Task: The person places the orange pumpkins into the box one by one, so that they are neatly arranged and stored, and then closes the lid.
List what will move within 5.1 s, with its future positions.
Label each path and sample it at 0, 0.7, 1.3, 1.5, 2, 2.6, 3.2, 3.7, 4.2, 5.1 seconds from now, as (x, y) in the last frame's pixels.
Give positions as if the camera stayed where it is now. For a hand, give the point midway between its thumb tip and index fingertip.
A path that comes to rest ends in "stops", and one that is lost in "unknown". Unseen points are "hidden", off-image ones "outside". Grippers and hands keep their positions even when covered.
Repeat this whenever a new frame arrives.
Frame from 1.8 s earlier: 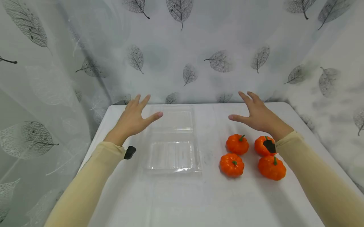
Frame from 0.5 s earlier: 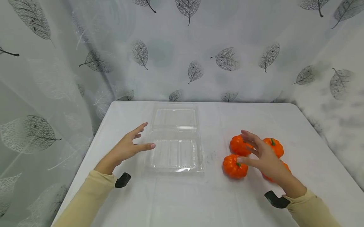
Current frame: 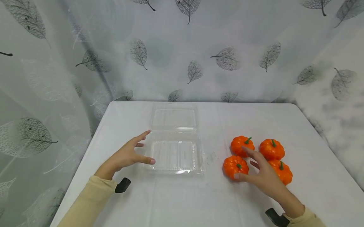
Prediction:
orange toy pumpkin: (235, 168) (235, 168) (235, 168) (235, 168) (235, 167) (231, 166) (222, 162) (204, 153) (183, 136) (177, 140)
left hand: (153, 145) (153, 149) (152, 152) stops
right hand: (240, 160) (240, 164) (238, 166) (238, 166) (235, 166) (231, 165) (223, 160) (206, 152) (189, 136) (182, 140)

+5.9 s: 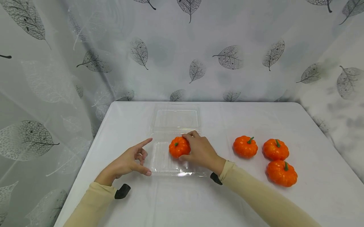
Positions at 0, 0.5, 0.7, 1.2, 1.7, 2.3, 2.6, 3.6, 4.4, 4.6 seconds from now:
orange toy pumpkin: (179, 148) (179, 147) (179, 147) (180, 147) (179, 148) (179, 148) (179, 148) hidden (167, 147) (167, 147)
right hand: (182, 147) (183, 147) (184, 147) (185, 147) (184, 142) (189, 144) (193, 144) unknown

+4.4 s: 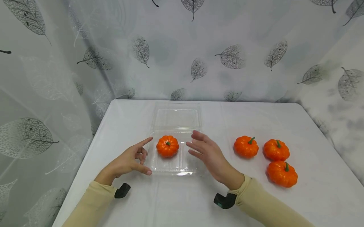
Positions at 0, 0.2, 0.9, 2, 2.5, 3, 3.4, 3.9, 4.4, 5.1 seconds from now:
orange toy pumpkin: (246, 147) (246, 147) (246, 147) (246, 147) (246, 147) (247, 146) (245, 146) (234, 146) (224, 148) (209, 145)
right hand: (194, 136) (205, 132) (258, 122) (252, 137) (249, 142) (249, 146) (248, 147) (235, 145) (226, 146) (213, 145)

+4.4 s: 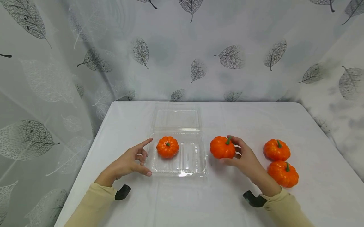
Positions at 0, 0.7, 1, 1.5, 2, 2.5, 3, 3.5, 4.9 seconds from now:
orange toy pumpkin: (222, 148) (208, 145) (203, 141) (196, 142) (191, 145) stops
right hand: (226, 146) (212, 145) (208, 142) (200, 142) (195, 146) (194, 148) (194, 149) (194, 149) (202, 147)

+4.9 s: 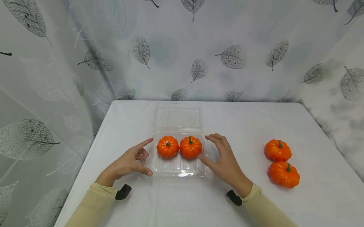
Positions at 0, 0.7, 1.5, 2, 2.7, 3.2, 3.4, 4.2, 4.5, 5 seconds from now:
orange toy pumpkin: (284, 175) (284, 175) (284, 175) (284, 175) (284, 175) (284, 174) (284, 174) (268, 173) (256, 172) (232, 168)
right hand: (204, 147) (242, 154) (280, 159) (289, 166) (288, 171) (287, 172) (286, 173) (272, 170) (258, 170) (234, 166)

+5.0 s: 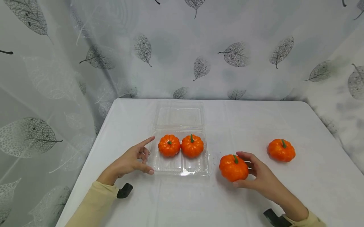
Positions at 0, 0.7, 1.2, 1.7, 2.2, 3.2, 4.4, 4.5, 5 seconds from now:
orange toy pumpkin: (234, 168) (206, 163) (190, 156) (178, 158) (172, 162) (169, 161) (168, 162) stops
right hand: (236, 166) (210, 162) (194, 154) (182, 156) (177, 159) (174, 160) (176, 161) (175, 162) (172, 163)

